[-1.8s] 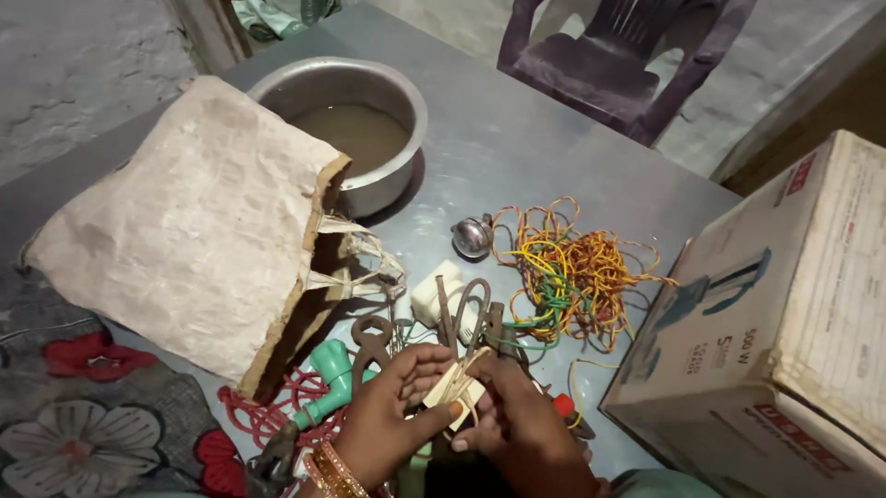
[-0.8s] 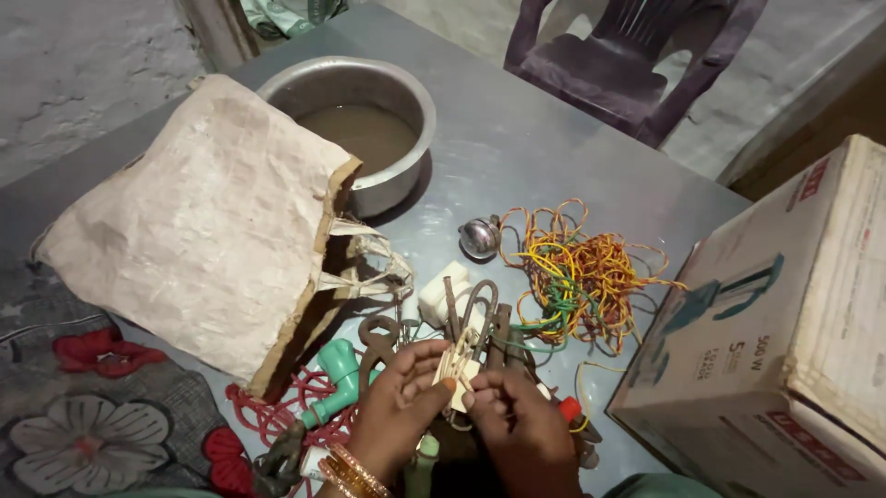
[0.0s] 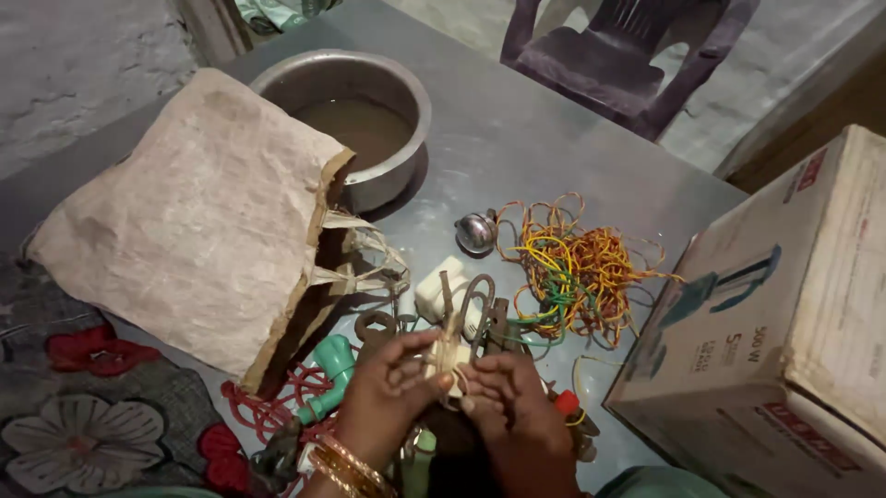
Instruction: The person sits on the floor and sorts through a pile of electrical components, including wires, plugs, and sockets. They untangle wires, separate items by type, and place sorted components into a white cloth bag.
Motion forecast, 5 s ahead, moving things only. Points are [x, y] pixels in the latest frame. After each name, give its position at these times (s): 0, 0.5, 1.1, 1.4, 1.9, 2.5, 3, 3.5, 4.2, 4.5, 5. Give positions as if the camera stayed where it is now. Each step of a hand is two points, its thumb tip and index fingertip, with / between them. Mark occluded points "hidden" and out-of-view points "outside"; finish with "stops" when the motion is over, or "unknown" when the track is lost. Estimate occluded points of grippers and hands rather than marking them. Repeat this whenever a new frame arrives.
cream plug adapter with wrapped cord: [451, 362] [462, 366] [533, 335] [564, 328] [596, 350] stops
white bulb holder with green wire: [443, 290] [443, 290] [443, 290] [443, 290] [443, 290] [443, 290] [443, 290] [413, 308] [405, 321] [404, 317] [403, 332]
dark brown cloth: [457, 452] [457, 452] [457, 452] [457, 452] [457, 452] [414, 437] [452, 418] [492, 408] [494, 406] [481, 405] [479, 402]
left hand: [448, 381]/[438, 338] [455, 389]/[447, 344] [462, 402]/[466, 359] [479, 419]/[479, 372] [456, 392]/[465, 364] [399, 388]/[399, 374] [400, 373]/[398, 370] [388, 337]/[383, 352] [368, 339]/[373, 362] [407, 351]/[393, 340] [420, 350]/[392, 341]
right hand: [473, 398]/[484, 366] [473, 385]/[485, 368] [564, 338]/[546, 339] [606, 327]/[568, 319] [529, 352]/[515, 338] [428, 442]/[455, 365] [467, 404]/[492, 358] [538, 361]/[531, 335] [535, 362]/[528, 334] [516, 369]/[512, 335] [508, 368]/[508, 340]

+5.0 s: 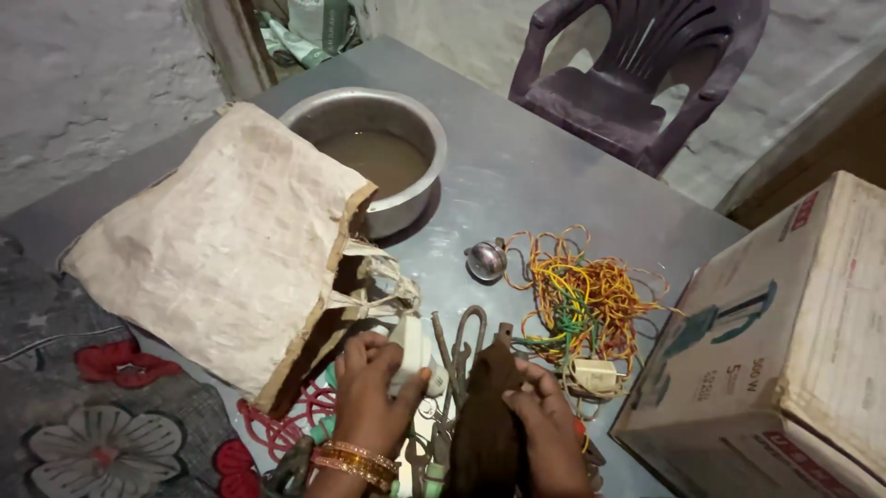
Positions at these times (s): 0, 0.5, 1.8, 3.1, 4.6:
white bulb holder with green wire: [411, 354] [458, 381] [459, 374] [447, 398] [445, 404]
dark brown cloth: [489, 419] [476, 427] [462, 436] [470, 442] [472, 446]
left hand: [427, 371]/[400, 362] [454, 412]/[457, 372] [448, 412]/[452, 390] [456, 413]/[457, 384] [450, 421]/[453, 384]
right hand: [511, 393]/[511, 365] [479, 403]/[489, 363] [464, 421]/[455, 402] [488, 392]/[483, 377] [480, 400]/[475, 378]

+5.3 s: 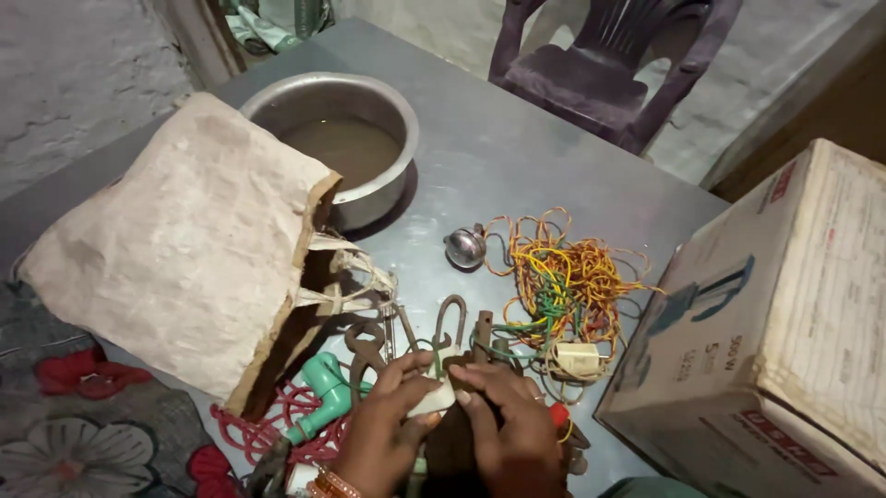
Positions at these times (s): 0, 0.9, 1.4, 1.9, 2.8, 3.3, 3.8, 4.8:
white bulb holder with green wire: [432, 397] [442, 386] [434, 402] [442, 410] [400, 381] [424, 402] [404, 401] [415, 402]
dark brown cloth: [453, 445] [460, 441] [468, 445] [472, 454] [436, 425] [451, 439] [439, 428] [435, 455]
left hand: [436, 420]/[444, 386] [437, 419]/[448, 392] [446, 436]/[438, 358] [436, 444]/[449, 364] [416, 387]/[395, 346] [445, 406]/[414, 363] [420, 381]/[408, 366] [429, 391]/[417, 362]
right hand: [467, 395]/[460, 369] [486, 384]/[478, 366] [479, 388]/[469, 374] [481, 388]/[470, 379] [450, 413]/[454, 369] [462, 406]/[455, 380] [431, 416]/[438, 379] [444, 409]/[448, 384]

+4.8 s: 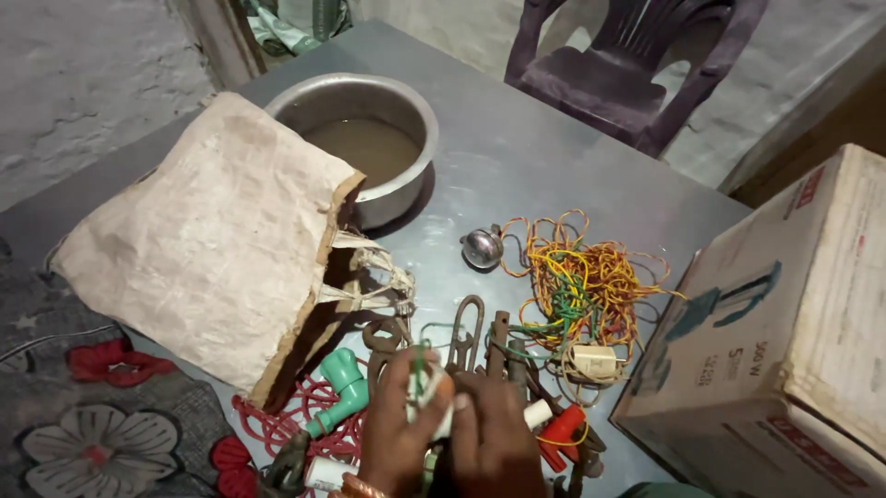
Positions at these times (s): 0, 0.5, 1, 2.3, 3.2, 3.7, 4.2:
white bulb holder with green wire: [431, 398] [457, 394] [428, 394] [440, 409] [447, 395] [436, 374] [450, 385]
dark brown cloth: [451, 451] [485, 453] [460, 422] [475, 460] [473, 451] [474, 427] [481, 450]
left hand: [445, 388]/[433, 360] [480, 421]/[449, 342] [429, 368]/[435, 355] [405, 379]/[441, 369] [430, 371]/[442, 339] [461, 389]/[451, 343] [464, 399]/[455, 363]
right hand: [460, 406]/[463, 381] [495, 389]/[473, 382] [454, 406]/[463, 388] [477, 402]/[469, 391] [489, 391]/[485, 376] [472, 402]/[476, 372] [493, 383]/[490, 363]

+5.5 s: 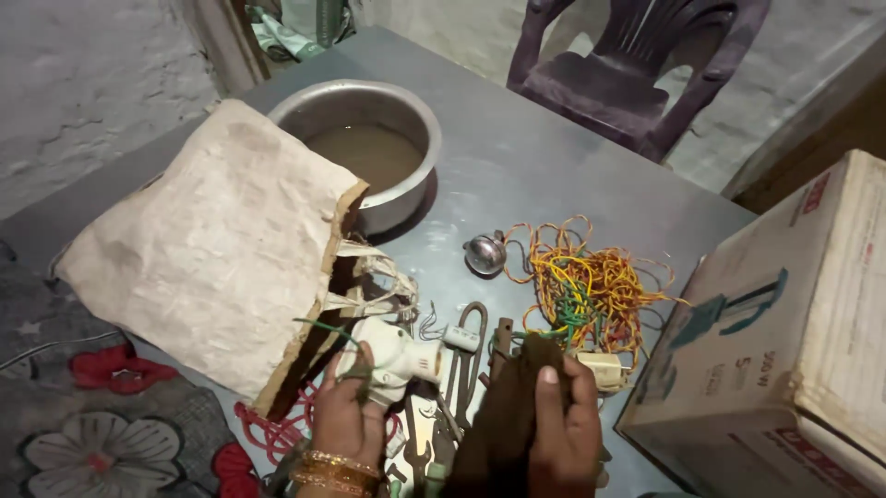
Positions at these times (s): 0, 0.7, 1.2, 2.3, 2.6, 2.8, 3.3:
white bulb holder with green wire: [390, 358] [415, 382] [430, 390] [464, 431] [435, 405] [422, 390] [429, 393]
dark brown cloth: [505, 422] [461, 435] [477, 425] [494, 461] [466, 451] [445, 439] [447, 441]
left hand: [364, 353]/[372, 341] [379, 360]/[401, 353] [396, 356]/[423, 351] [447, 398]/[458, 390] [408, 378]/[424, 374] [390, 370]/[413, 363] [396, 370]/[419, 367]
right hand: [548, 374]/[545, 354] [469, 421]/[463, 396] [458, 422]/[486, 369] [502, 385]/[497, 367] [467, 410]/[477, 382] [434, 438]/[433, 413] [444, 432]/[433, 424]

